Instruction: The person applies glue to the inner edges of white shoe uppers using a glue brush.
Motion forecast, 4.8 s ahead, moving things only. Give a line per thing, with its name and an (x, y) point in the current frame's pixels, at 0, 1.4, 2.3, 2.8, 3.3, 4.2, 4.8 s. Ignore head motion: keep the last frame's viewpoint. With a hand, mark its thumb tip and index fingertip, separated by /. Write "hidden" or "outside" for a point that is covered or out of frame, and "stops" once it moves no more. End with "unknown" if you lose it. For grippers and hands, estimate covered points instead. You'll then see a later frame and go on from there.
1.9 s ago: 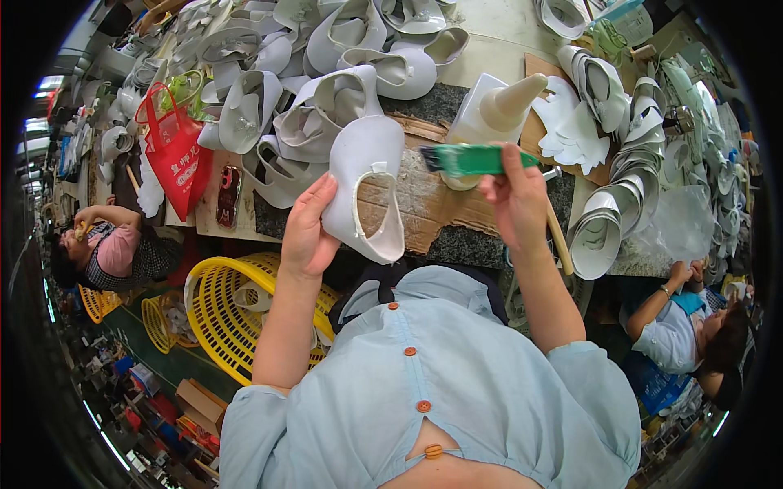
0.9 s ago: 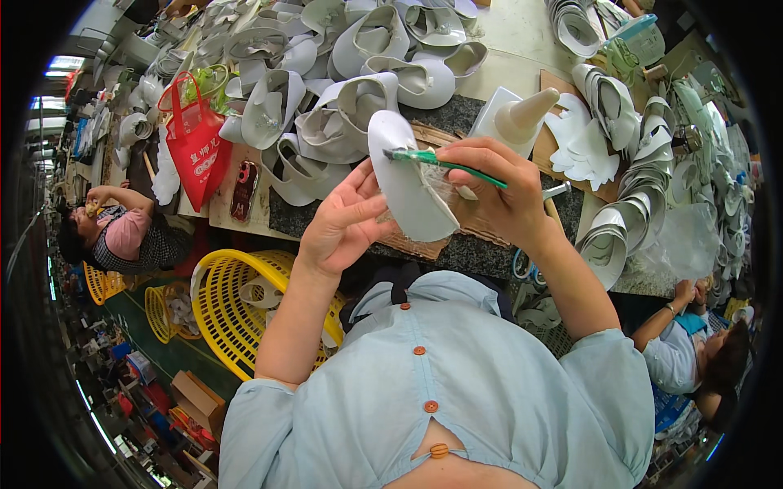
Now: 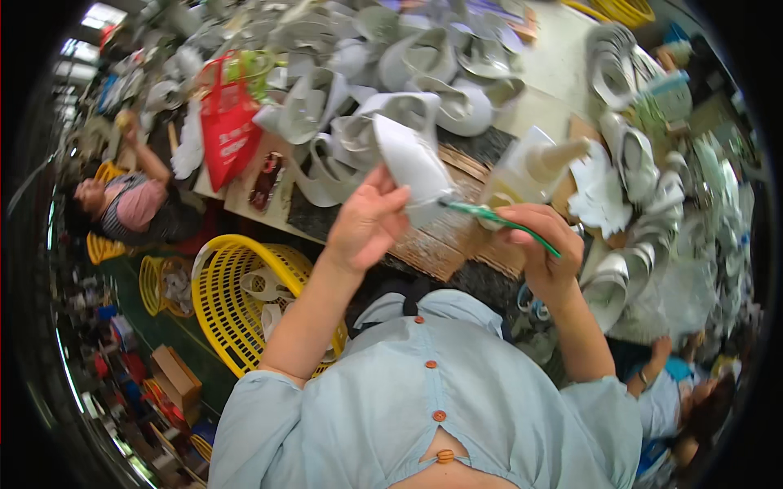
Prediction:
green glue brush: (499, 220) (529, 222) (508, 212) (469, 140) (482, 225) (528, 235) (434, 242)
white shoe upper: (411, 165) (417, 170) (434, 170) (399, 143) (411, 171) (390, 249) (392, 249)
left hand: (406, 187)/(408, 151) (412, 204)/(404, 150) (406, 186)/(417, 157) (391, 163)/(388, 109) (364, 154)/(386, 138) (385, 208)/(384, 211) (393, 206)/(388, 208)
right hand: (511, 234)/(506, 216) (535, 224)/(536, 219) (520, 217)/(516, 207) (495, 147)/(481, 133) (490, 233)/(489, 221) (545, 227)/(535, 232) (436, 244)/(434, 237)

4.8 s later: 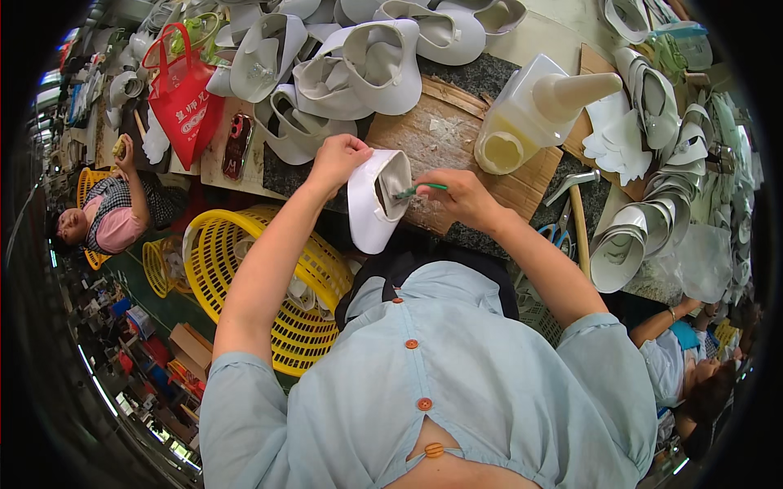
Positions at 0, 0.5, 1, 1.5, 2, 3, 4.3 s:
green glue brush: (421, 189) (428, 191) (458, 187) (513, 127) (428, 127) (526, 165) (524, 168)
white shoe upper: (377, 199) (388, 205) (350, 182) (336, 105) (373, 150) (383, 154) (376, 175)
left hand: (371, 151)/(366, 154) (373, 167)/(368, 165) (313, 136)/(307, 123) (360, 192)/(372, 174) (383, 196)/(363, 161) (351, 177)/(341, 173) (325, 175)/(331, 170)
right hand: (424, 192)/(420, 184) (437, 184)/(433, 181) (462, 189)/(464, 181) (498, 100)/(491, 98) (420, 131)/(431, 125) (534, 164)/(535, 158) (532, 171)/(532, 163)

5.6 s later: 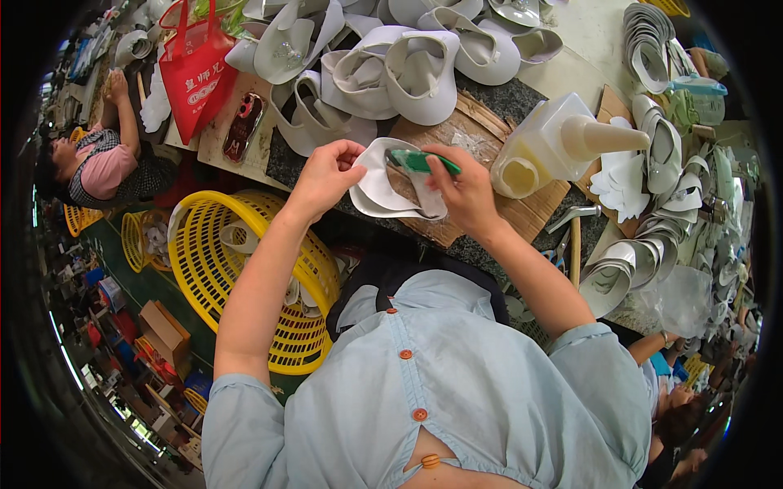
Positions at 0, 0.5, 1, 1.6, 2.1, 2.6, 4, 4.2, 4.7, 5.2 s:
green glue brush: (421, 161) (410, 184) (402, 191) (471, 135) (427, 142) (418, 154) (482, 167) (460, 146) (412, 140) (389, 146)
white shoe upper: (394, 180) (384, 185) (382, 193) (211, 278) (214, 268) (257, 255) stops
red tote bag: (198, 73) (198, 73) (198, 73) (198, 73) (198, 73) (198, 73) (180, 83) (148, 121) (139, 202) (134, 213)
left hand: (365, 170)/(366, 156) (350, 176)/(353, 164) (346, 183)/(350, 172) (197, 286)/(194, 279) (209, 272)/(207, 266) (278, 267)/(273, 264) (90, 82)/(94, 86) (42, 160)/(46, 161) (62, 207)/(66, 207) (61, 241)/(65, 242)
right hand: (430, 165)/(427, 156) (419, 191)/(415, 179) (413, 198)/(406, 184) (502, 128)/(487, 123) (441, 127)/(435, 126) (429, 138)/(428, 138) (501, 157)/(494, 155) (478, 132)/(472, 133) (417, 119)/(421, 124) (391, 123)/(394, 128)

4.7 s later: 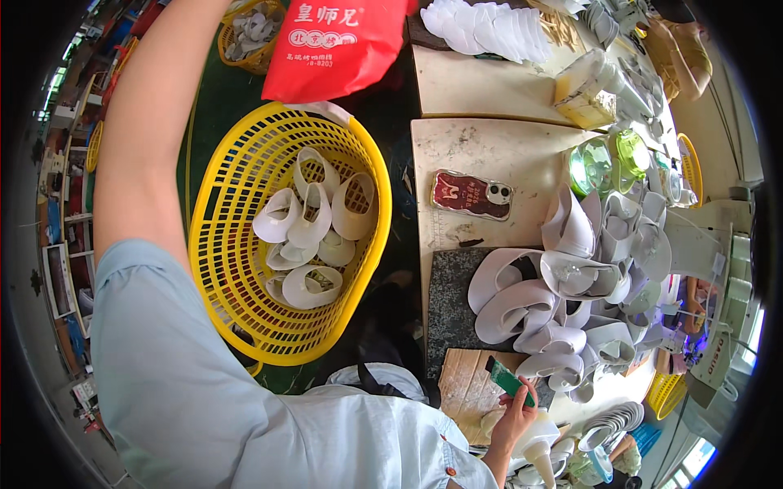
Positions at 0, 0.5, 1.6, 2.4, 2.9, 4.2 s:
green glue brush: (509, 380) (501, 369) (512, 376) (496, 412) (485, 428) (501, 420)
red tote bag: (336, 43) (311, 29) (401, 144) hidden hidden hidden
left hand: outside outside (393, 117)/(398, 116) (422, 198)/(424, 192) (394, 194)/(397, 188) (521, 207)/(523, 198)
right hand: (527, 387)/(520, 379) (521, 373)/(514, 365) (532, 376)/(526, 373) (514, 420)/(511, 410) (501, 436)/(498, 429) (515, 431)/(511, 419)

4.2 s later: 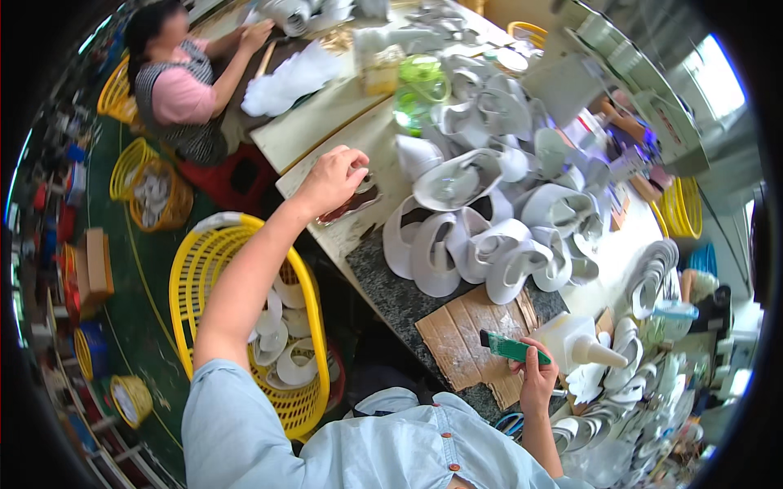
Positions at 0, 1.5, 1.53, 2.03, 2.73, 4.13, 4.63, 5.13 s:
green glue brush: (514, 348) hidden hidden hidden (533, 351) (555, 368) (549, 389) (548, 388)
white shoe upper: (458, 178) (402, 288) (400, 290) (393, 286) (501, 346) (507, 345) (526, 335) (520, 323)
white shoe upper: hidden (419, 222) (415, 220) (533, 209) (561, 229) stops
left hand: (366, 171)/(366, 164) (391, 285)/(379, 256) (391, 286)/(380, 257) (371, 310)/(376, 281) (502, 351)/(499, 351) (506, 333)/(513, 338) (518, 324)/(532, 334) (508, 363)/(520, 328)
right hand: (535, 348)/(525, 342) (421, 245)/(408, 228) (410, 239)/(397, 223) (522, 236)/(519, 226) (521, 357)/(536, 352) (567, 370)/(568, 360) (546, 396)/(558, 385) (538, 396)/(556, 388)

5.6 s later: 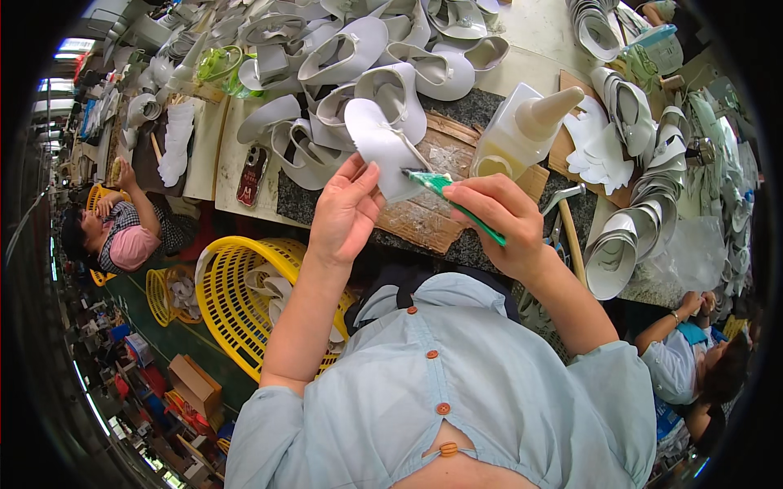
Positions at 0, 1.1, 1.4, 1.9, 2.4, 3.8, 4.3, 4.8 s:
green glue brush: (450, 196) (527, 172) (524, 191) (487, 189) (486, 151) (443, 197) (485, 192) (540, 180)
white shoe upper: (385, 149) (390, 155) (390, 156) (419, 156) (414, 179) (346, 128) (387, 132) (354, 167)
left hand: (371, 168)/(374, 145) (324, 155)/(360, 140) (382, 195)/(369, 141) (388, 150)/(388, 126) (377, 142)/(408, 136) (318, 153)/(331, 124) (361, 154)/(363, 133) (332, 165)/(335, 166)
right hand: (459, 216)/(454, 195) (535, 171)/(536, 163) (533, 183)/(527, 184) (478, 190)/(483, 179) (494, 149)/(494, 145) (444, 204)/(449, 189) (507, 170)/(499, 178) (564, 172)/(560, 163)

